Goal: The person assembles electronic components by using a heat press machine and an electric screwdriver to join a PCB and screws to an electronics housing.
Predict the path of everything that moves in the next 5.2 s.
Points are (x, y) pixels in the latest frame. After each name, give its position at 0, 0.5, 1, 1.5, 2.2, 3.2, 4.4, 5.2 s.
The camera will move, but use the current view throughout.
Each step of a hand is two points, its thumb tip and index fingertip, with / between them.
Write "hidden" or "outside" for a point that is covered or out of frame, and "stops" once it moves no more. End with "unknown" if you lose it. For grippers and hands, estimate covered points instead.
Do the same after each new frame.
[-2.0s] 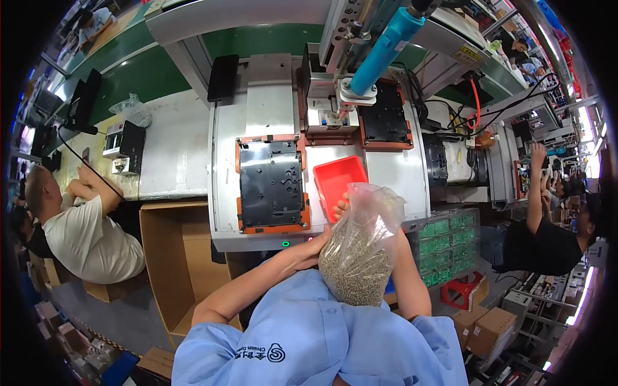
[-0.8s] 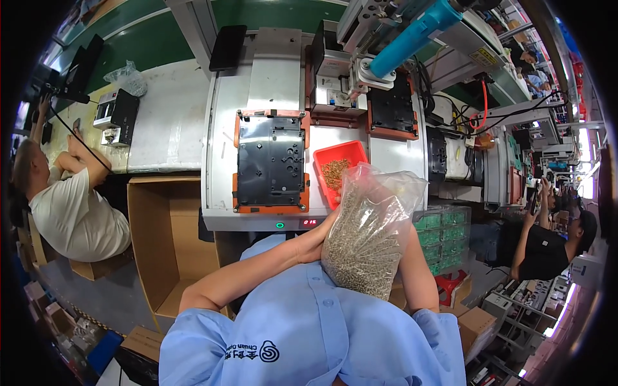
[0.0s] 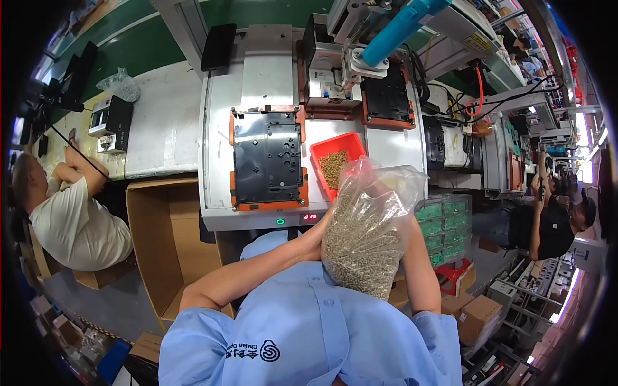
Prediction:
clear plastic bag of screws: (370, 232) (365, 231) (369, 233) (370, 234) (370, 232) (373, 232) (376, 236) (401, 268)
right hand: (370, 188)/(360, 170) (376, 189)/(367, 186) (371, 189)/(367, 179) (374, 185)/(364, 178) (375, 184)/(368, 181) (390, 190)/(374, 176) (386, 187)/(370, 182) (468, 251)/(446, 261)

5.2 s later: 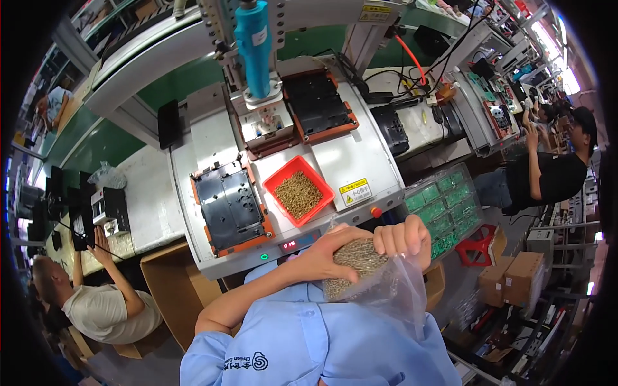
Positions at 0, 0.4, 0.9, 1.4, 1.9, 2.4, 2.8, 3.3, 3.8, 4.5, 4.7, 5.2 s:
clear plastic bag of screws: (370, 270) (412, 206) (371, 173) (359, 173) (351, 181) (391, 161) (484, 15) (410, 52) (403, 73) stops
red plastic tray: (298, 191) (298, 191) (298, 191) (298, 191) (298, 191) (298, 191) (298, 191) (298, 191) (298, 191) (297, 190) (298, 193) (339, 210)
left hand: (359, 285)/(371, 239) (395, 197)/(395, 176) (347, 142)/(354, 140) (345, 173)/(350, 155) (338, 182)/(342, 166) (337, 184)/(336, 157) (331, 218)/(342, 178) (340, 206)/(341, 181) (345, 191)/(351, 168) (280, 175)/(280, 163) (279, 189)/(280, 176) (262, 231)/(266, 221)
right hand: (430, 232)/(411, 250) (448, 147)/(439, 169) (408, 127)/(385, 114) (352, 196)/(384, 145) (348, 183)/(349, 155) (405, 160)/(401, 157) (491, 63)/(493, 59) (423, 68)/(419, 69) (413, 86)/(411, 84) (369, 149)/(364, 147) (320, 194)/(321, 184) (363, 180)/(358, 171)

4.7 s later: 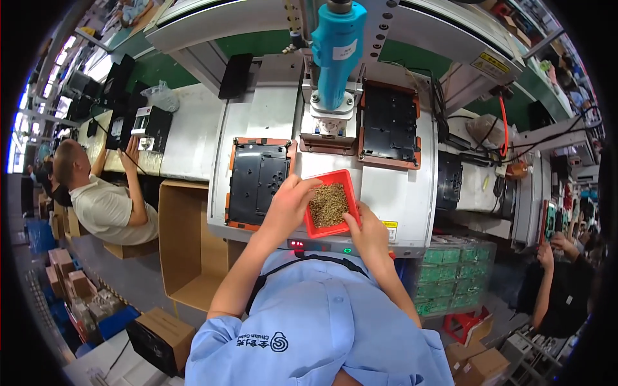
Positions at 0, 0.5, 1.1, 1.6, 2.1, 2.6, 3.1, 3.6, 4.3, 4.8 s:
red plastic tray: (329, 204) (356, 244) (311, 233) (219, 242) (248, 229) (312, 214) (320, 220) (334, 216) (331, 203) (347, 208)
handful of brass screws: hidden hidden hidden hidden hidden hidden hidden (337, 199) (381, 64) hidden
left hand: (313, 194)/(320, 183) (277, 226)/(287, 217) (263, 224)/(286, 215) (193, 237)/(212, 215) (218, 234)/(235, 212) (278, 221)/(289, 199) (285, 215)/(302, 198) (297, 206)/(315, 189) (296, 198)/(308, 182) (314, 204)/(326, 190)
right hand: (350, 214)/(357, 204) (392, 231)/(392, 219) (351, 200)/(350, 201) (330, 200)/(342, 194) (318, 207)/(318, 201) (290, 220)/(301, 194) (303, 210)/(315, 209) (337, 171)/(333, 187) (385, 44)/(380, 52) (391, 63)/(388, 67)

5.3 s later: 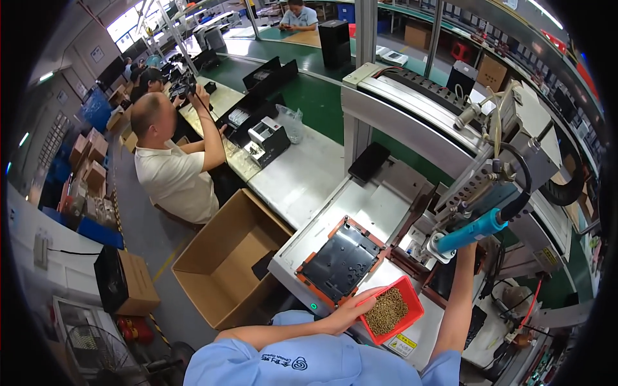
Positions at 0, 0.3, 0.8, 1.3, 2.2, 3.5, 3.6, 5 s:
right hand: (470, 215)/(467, 210) (480, 220)/(477, 213) (484, 259)/(478, 269) (379, 310)/(399, 297) (386, 305)/(388, 312) (429, 285)/(425, 304) (428, 284)/(424, 303) (456, 200)/(449, 190)

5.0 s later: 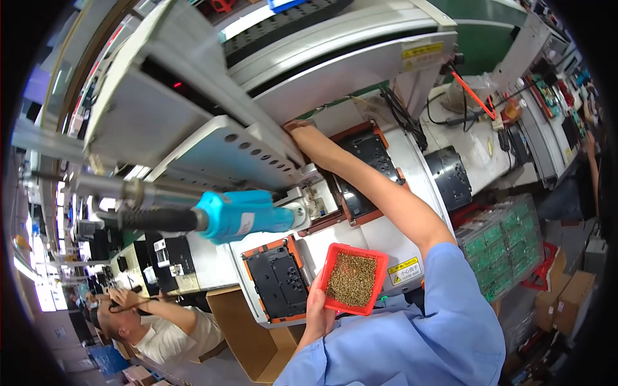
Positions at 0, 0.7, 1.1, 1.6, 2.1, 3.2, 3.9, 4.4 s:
red plastic tray: (352, 279) (339, 279) (308, 268) (256, 296) (247, 309) hidden hidden hidden
left hand: (317, 289)/(328, 265) (308, 287)/(318, 260) (281, 288)/(281, 259) (247, 322)/(239, 295) (247, 339)/(235, 307) (272, 311)/(266, 297) (272, 323)/(255, 311) (265, 300)/(259, 290)
right hand: (288, 134)/(275, 133) (361, 155)/(360, 148) (352, 278)/(335, 254) (296, 291)/(285, 288) (289, 314)/(285, 313) unknown

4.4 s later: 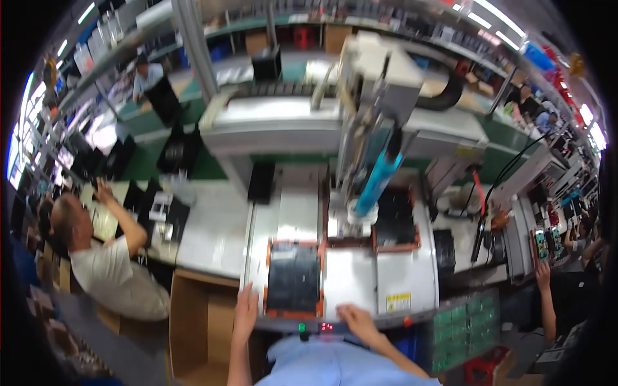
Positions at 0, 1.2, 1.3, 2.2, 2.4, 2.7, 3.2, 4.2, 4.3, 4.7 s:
left hand: (255, 295)/(251, 284) (248, 288)/(241, 277) stops
right hand: (344, 309)/(340, 309) (327, 304)/(325, 302) (328, 304)/(325, 301) (331, 304)/(328, 302) (331, 303)/(328, 302) (331, 302)/(328, 300) (377, 171)/(377, 164) outside outside (370, 313)/(368, 302)

